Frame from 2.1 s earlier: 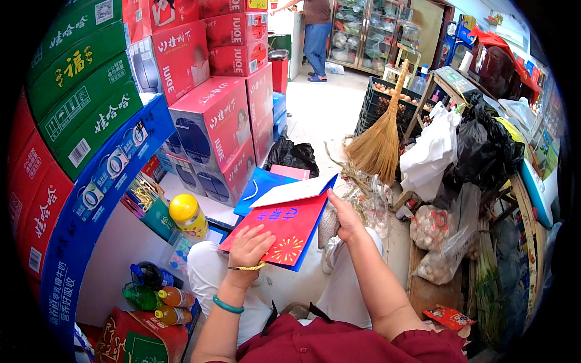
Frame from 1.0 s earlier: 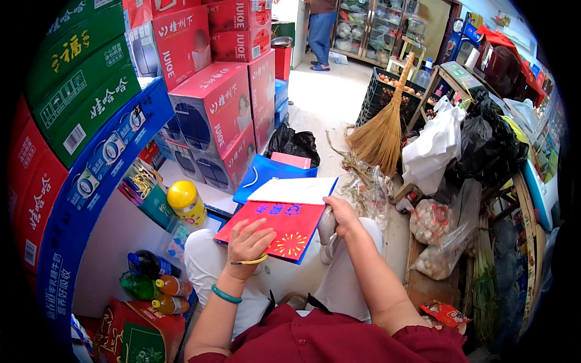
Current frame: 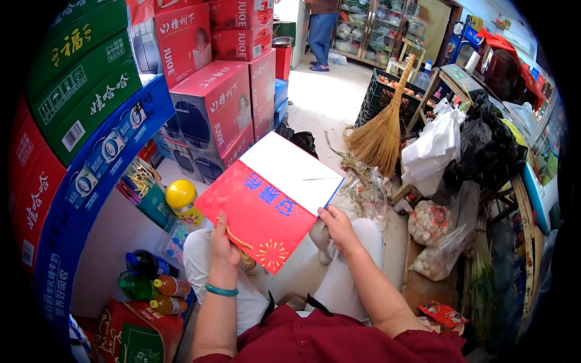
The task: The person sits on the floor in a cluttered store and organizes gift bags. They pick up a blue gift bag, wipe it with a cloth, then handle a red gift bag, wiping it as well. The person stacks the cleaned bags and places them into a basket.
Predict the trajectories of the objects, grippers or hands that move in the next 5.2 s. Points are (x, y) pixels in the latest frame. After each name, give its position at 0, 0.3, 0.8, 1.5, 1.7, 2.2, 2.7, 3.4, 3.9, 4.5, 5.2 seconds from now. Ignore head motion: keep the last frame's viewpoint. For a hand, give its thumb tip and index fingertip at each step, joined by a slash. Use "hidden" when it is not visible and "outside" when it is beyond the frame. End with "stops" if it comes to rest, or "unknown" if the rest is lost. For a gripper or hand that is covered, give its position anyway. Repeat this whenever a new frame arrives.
red gift bag with white base: (270, 198) (256, 194) (274, 209) (284, 224) (292, 202) (270, 219) (269, 216) (243, 187) (230, 189) (231, 204) (211, 222)
bunch of blue gift bags: (268, 172) (268, 172) (268, 172) (268, 172) (268, 172) (268, 172) (268, 172) (268, 172) (268, 172) (268, 172) (281, 194)
grey wiping cloth: (320, 235) (337, 213) (288, 189) (281, 172) (240, 187) (310, 164) (311, 181) (258, 215) (308, 199) (206, 73) (200, 86)
left hand: (221, 214)/(229, 205) (220, 215)/(222, 205) (253, 224)/(253, 212) (260, 227)/(260, 217) (254, 228)/(253, 216) (242, 227)/(241, 218) (238, 228)/(236, 217) (211, 209)/(210, 199) (185, 214)/(186, 205) (200, 220)/(197, 214) (183, 243)/(178, 238)
right hand: (321, 210)/(315, 212) (343, 199)/(340, 195) (294, 210)/(290, 196) (277, 188)/(276, 174) (253, 210)/(246, 197) (312, 164)/(314, 153) (310, 182)/(312, 173) (265, 237)/(260, 228) (314, 185)/(313, 182) (213, 47)/(225, 40) (312, 190)/(312, 195)

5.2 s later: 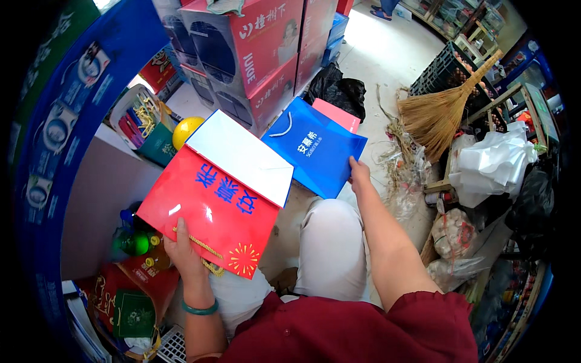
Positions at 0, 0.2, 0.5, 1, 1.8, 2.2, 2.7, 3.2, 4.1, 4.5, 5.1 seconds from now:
red gift bag with white base: (220, 191) (216, 197) (236, 200) (220, 268) (170, 305) (180, 272) (188, 257) (157, 264) (110, 332) (109, 331) (126, 315)
bunch of blue gift bags: (313, 147) (324, 145) (351, 118) (196, 187) (136, 260) (120, 275) (127, 257) (114, 266) (100, 300) (99, 300) (120, 296)
stack of green and red gift bags: (133, 312) (133, 312) (133, 312) (133, 312) (133, 312) (133, 312) (127, 311) (135, 324) (148, 338) (144, 338) (133, 336)
left hand: (179, 220)/(176, 209) (174, 224)/(171, 212) (161, 229)/(165, 209) (147, 280)/(132, 251) (140, 320)/(127, 305) (126, 318)/(111, 311) (130, 316)/(111, 308) (135, 324)/(124, 321) (156, 339)/(148, 339) (155, 339)/(145, 338) (147, 334)/(135, 332)
right hand: (351, 155)/(350, 160) (369, 146)/(361, 145) (402, 124)/(389, 118) (331, 195)/(311, 187) (201, 277)/(193, 242) (194, 262)/(189, 228) (213, 248)/(212, 210) (190, 268)/(184, 240) (110, 316)/(109, 308) (108, 315)/(109, 306) (133, 296)/(133, 288)

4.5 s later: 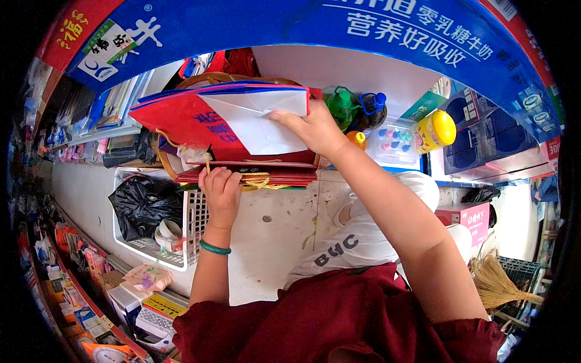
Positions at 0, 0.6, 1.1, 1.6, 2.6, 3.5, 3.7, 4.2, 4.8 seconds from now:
red gift bag with white base: (227, 123) (250, 135) (248, 122) (239, 132) (247, 99) (253, 130) (258, 134) (254, 148) (241, 168)
bunch of blue gift bags: (227, 86) (248, 113) (249, 102) (238, 122) (248, 82) (253, 83) (259, 97) (252, 113) (230, 153)
orange tote with yellow handles: (236, 159) (236, 159) (236, 159) (236, 159) (236, 159) (236, 159) (236, 159) (234, 162) (238, 142)
stack of green and red gift bags: (254, 179) (254, 165) (253, 157) (253, 161) (258, 143) (257, 165) (262, 164) (257, 114) (257, 114)
left hand: (237, 185)/(238, 175) (238, 172)/(238, 158) (240, 157)/(237, 137) (239, 160)/(237, 142) (245, 129)/(240, 106) (241, 120)/(232, 106) (237, 127)/(228, 113) (193, 183)/(184, 175) (209, 176)/(197, 171)
right hand: (274, 117)/(277, 112) (300, 139)/(301, 133) (299, 124)/(299, 112) (281, 134)/(282, 124) (318, 105)/(322, 98) (345, 144)/(346, 133) (339, 141)/(341, 130) (326, 140)/(328, 128) (279, 155)/(284, 148)

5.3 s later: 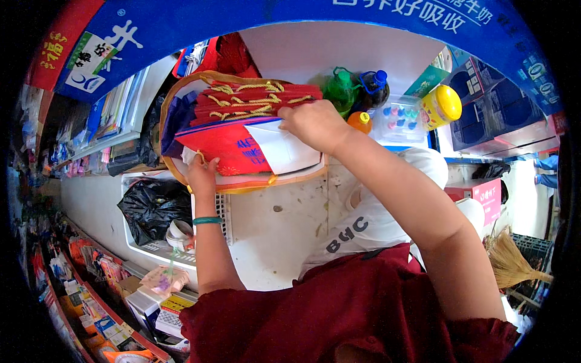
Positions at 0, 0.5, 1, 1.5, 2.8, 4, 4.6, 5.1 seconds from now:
red gift bag with white base: (249, 149) (250, 168) (251, 157) (254, 124) (235, 157) (377, 128) (425, 135) (439, 132)
bunch of blue gift bags: (238, 123) (243, 156) (244, 142) (253, 91) (232, 147) (391, 105) (443, 118) (454, 122)
orange tote with yellow handles: (241, 136) (245, 135) (243, 128) (244, 141) (242, 127) (243, 124) (237, 127) (242, 116)
left hand: (217, 159)/(203, 156) (238, 181)/(242, 183) (243, 172)/(242, 166) (235, 180)/(237, 184) (247, 164)/(249, 161) (245, 115)/(232, 122) (238, 134)/(226, 147) (238, 124)/(233, 130)
right hand: (286, 127)/(293, 121) (300, 156)/(301, 152) (294, 150)/(292, 145) (318, 118)/(318, 113) (289, 154)/(287, 149) (455, 179)/(453, 159) (482, 205)/(485, 187) (485, 202)/(488, 189)

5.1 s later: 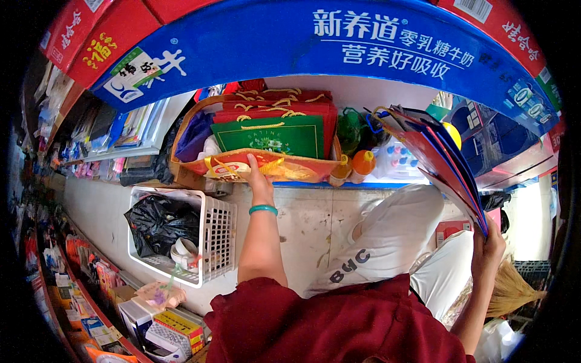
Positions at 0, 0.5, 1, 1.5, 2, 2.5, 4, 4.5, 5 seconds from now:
red gift bag with white base: (438, 166) (434, 170) (439, 170) (450, 175) (421, 195) (395, 177) (338, 136) (255, 124) (262, 123)
bunch of blue gift bags: (451, 156) (446, 159) (452, 159) (463, 163) (424, 175) (397, 161) (334, 112) (253, 111) (256, 108)
orange tote with yellow handles: (258, 147) (255, 150) (253, 148) (259, 148) (245, 146) (253, 150) (260, 146) stops
stack of green and red gift bags: (272, 126) (272, 126) (272, 126) (272, 126) (272, 126) (272, 126) (276, 159) (273, 161) (272, 163)
left hand: (252, 154)/(246, 159) (246, 160)/(243, 166) (235, 180)/(230, 178) (243, 170)/(235, 174) (243, 157)/(237, 158) (254, 165)/(241, 166) (288, 143)/(278, 129) (285, 157)/(274, 141) (283, 158)/(274, 142)
right hand: (480, 228)/(482, 215) (480, 229)/(481, 215) (480, 231)/(483, 217) (486, 234)/(490, 220) (462, 231)/(469, 215) (454, 215)/(454, 196) (420, 156)/(415, 137) (328, 123)/(321, 111) (313, 118)/(307, 110)

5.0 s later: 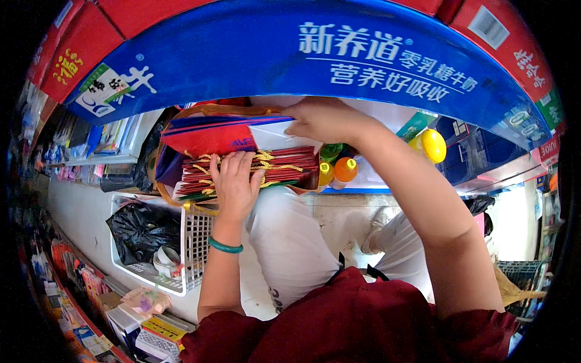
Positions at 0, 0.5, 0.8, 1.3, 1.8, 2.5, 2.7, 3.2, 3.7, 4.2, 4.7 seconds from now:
red gift bag with white base: (238, 137) (233, 187) (228, 194) (242, 148) hidden hidden hidden (256, 106) (256, 106) (256, 105) (249, 107)
bunch of blue gift bags: (231, 121) (231, 169) (227, 171) (237, 138) hidden hidden hidden hidden hidden hidden hidden
stack of green and red gift bags: (250, 176) (244, 198) (245, 202) (253, 183) (245, 165) (250, 154) (248, 155) (250, 155) (250, 150) (250, 151) (243, 154)
left hand: (260, 171)/(251, 154) (260, 191)/(248, 173) (259, 198)/(248, 180) (260, 190)/(252, 171) (270, 156)/(255, 139) (278, 133)/(270, 119) (277, 133)/(269, 117) (191, 174)/(174, 173) (207, 144)/(187, 143) (203, 161)/(178, 157) (198, 192)/(195, 194)
right hand: (291, 131)/(286, 122) (302, 171)/(281, 167) (297, 170)/(278, 171) (284, 143)/(276, 133) unknown

